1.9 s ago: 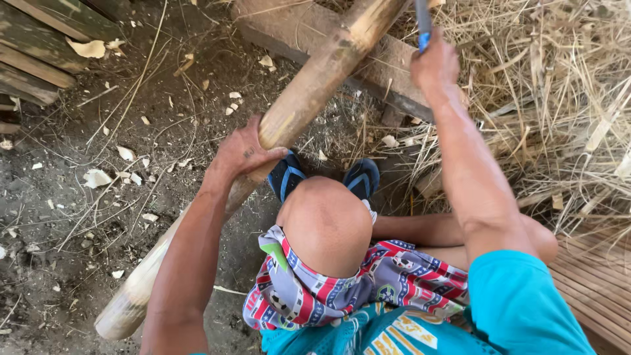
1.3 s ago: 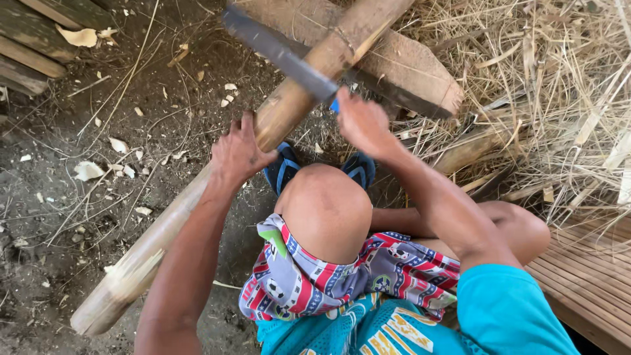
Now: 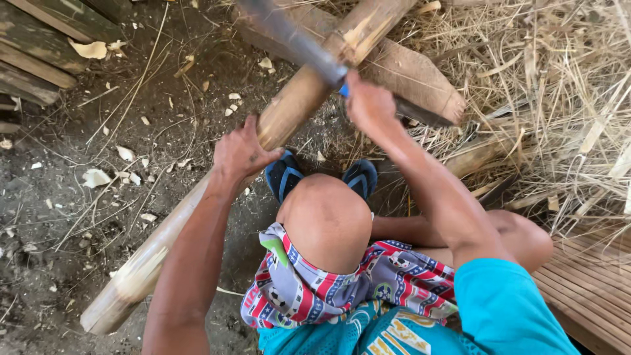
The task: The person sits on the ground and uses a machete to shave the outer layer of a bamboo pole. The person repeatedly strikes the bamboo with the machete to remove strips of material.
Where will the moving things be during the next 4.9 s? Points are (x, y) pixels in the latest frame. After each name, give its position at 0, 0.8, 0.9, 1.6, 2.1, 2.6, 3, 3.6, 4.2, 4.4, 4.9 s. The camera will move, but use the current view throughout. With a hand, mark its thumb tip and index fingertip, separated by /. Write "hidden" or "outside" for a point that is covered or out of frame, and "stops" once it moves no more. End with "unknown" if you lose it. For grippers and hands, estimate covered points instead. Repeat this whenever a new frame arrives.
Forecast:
machete with blue handle: (301, 42) (386, 26) (368, 27) (290, 106) (315, 61) (348, 44) (419, 29) (360, 47) (300, 105) (422, 35) (356, 50)
bamboo pole: (249, 158) (244, 166) (245, 163) (244, 161) (247, 165) (247, 163) (246, 165) (246, 169) (251, 170) (244, 171) (250, 171)
left hand: (283, 152)/(252, 118) (280, 155)/(250, 125) (282, 156)/(251, 120) (286, 157)/(253, 116) (287, 158)/(255, 117) (287, 157)/(255, 118) (291, 153)/(255, 121) (290, 167)/(264, 126) (290, 160)/(266, 119) stops
right hand: (356, 96)/(354, 83) (396, 71)/(400, 59) (392, 76)/(393, 62) (354, 138)/(353, 123) (380, 97)/(376, 90) (388, 87)/(386, 76) (425, 87)/(432, 75) (381, 101)/(394, 93) (360, 135)/(361, 125) (421, 75)/(426, 72) (381, 102)/(385, 90)

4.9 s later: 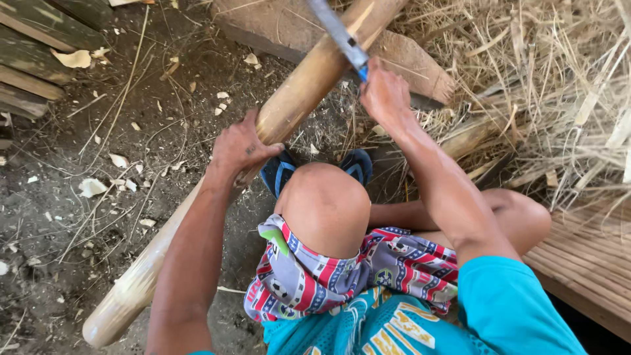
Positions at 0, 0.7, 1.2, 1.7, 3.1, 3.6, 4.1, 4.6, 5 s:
machete with blue handle: (337, 32) (275, 102) (369, 17) (395, 6) (282, 62) (335, 28) (400, 8) (333, 34) (322, 29)
right hand: (368, 83)/(371, 71) (348, 106)/(346, 99) (389, 64)/(387, 53) (406, 65)/(412, 51) (351, 105)/(348, 93) (383, 72)/(383, 62) (402, 66)/(407, 53) (364, 99)/(372, 85) (363, 83)/(365, 69)

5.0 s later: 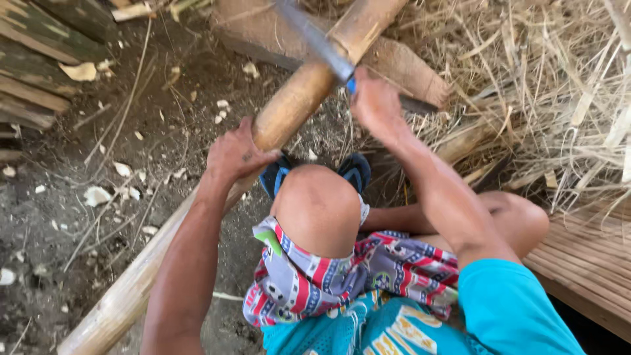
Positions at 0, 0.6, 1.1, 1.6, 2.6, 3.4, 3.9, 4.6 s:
machete with blue handle: (319, 44) (280, 83) (354, 37) (327, 38) (277, 90) (278, 87) (376, 28) (345, 30)
left hand: (280, 159)/(249, 119) (278, 154)/(249, 116) (272, 160)/(238, 114) (274, 157)/(243, 120) (279, 162)/(243, 116) (283, 162)/(250, 119) (295, 151)/(266, 110) (279, 156)/(251, 105)
right hand: (360, 94)/(362, 81) (353, 107)/(351, 101) (376, 96)/(384, 82) (358, 89)/(359, 77) (352, 116)/(347, 104) (353, 106)/(345, 101) (402, 68)/(403, 62) (390, 72)/(391, 55)

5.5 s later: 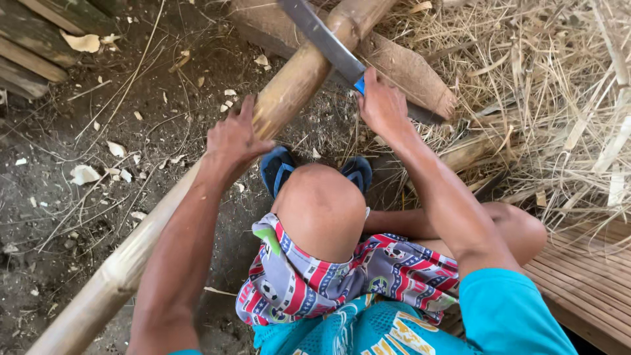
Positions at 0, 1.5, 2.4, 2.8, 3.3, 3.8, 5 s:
machete with blue handle: (323, 39) (272, 96) (348, 33) (323, 47) (388, 14) (328, 32) (348, 13)
bamboo pole: (217, 173) (231, 167) (242, 171) (232, 178) (239, 170) (240, 166) (257, 145)
left hand: (275, 144)/(248, 96) (269, 160)/(243, 111) (270, 156)/(250, 115) (253, 172)/(240, 143) (263, 169)/(242, 129) (266, 167)/(242, 124) (275, 160)/(246, 114)
right hand: (360, 91)/(373, 72) (346, 108)/(346, 104) (377, 90)/(385, 75) (356, 106)/(357, 94) (401, 69)/(406, 56) (368, 85)/(368, 77) (388, 67)/(385, 44)

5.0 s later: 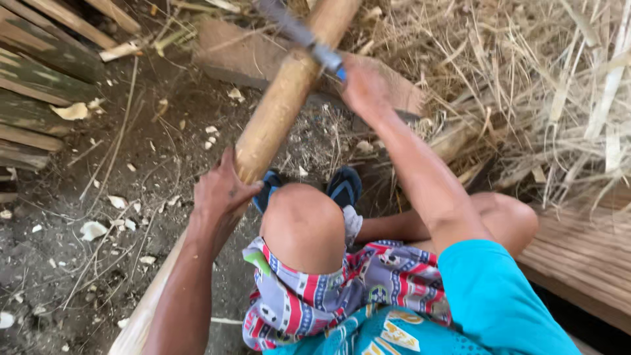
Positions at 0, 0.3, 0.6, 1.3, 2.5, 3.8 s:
machete with blue handle: (304, 37) (250, 106) (303, 35) (292, 60) (294, 42) (314, 38)
bamboo pole: (242, 176) (242, 176) (245, 174) (235, 168) (238, 190) (237, 199)
left hand: (260, 187)/(227, 148) (262, 186)/(230, 149) (266, 184)/(229, 145) (245, 185)/(226, 159) (258, 190)/(226, 154) (257, 189)/(228, 156)
right hand: (352, 79)/(345, 58) (314, 124)/(310, 114) (350, 73)/(342, 60) (341, 105)/(347, 87) (341, 76)/(340, 65) (346, 71)/(344, 62)

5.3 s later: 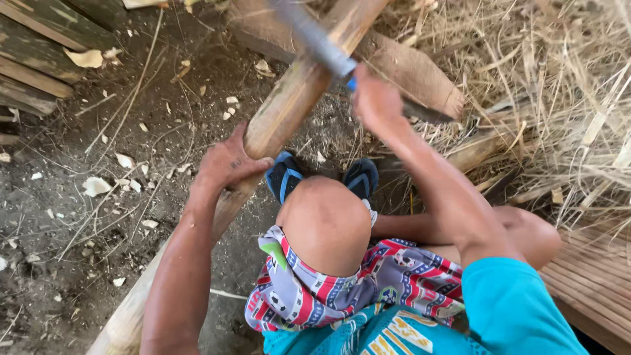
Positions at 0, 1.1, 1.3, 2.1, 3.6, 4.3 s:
machete with blue handle: (315, 39) (298, 56) (287, 78) (305, 52) (272, 89) (346, 35)
left hand: (272, 165)/(243, 121) (278, 168)/(256, 129) (278, 169)/(259, 128) (269, 167)/(241, 119) (274, 168)/(244, 115) (275, 161)/(254, 119)
right hand: (363, 77)/(356, 96) (353, 105)/(354, 92) (357, 93)/(365, 102) (347, 98)/(348, 87) (340, 105)/(338, 102) (377, 89)/(383, 72)

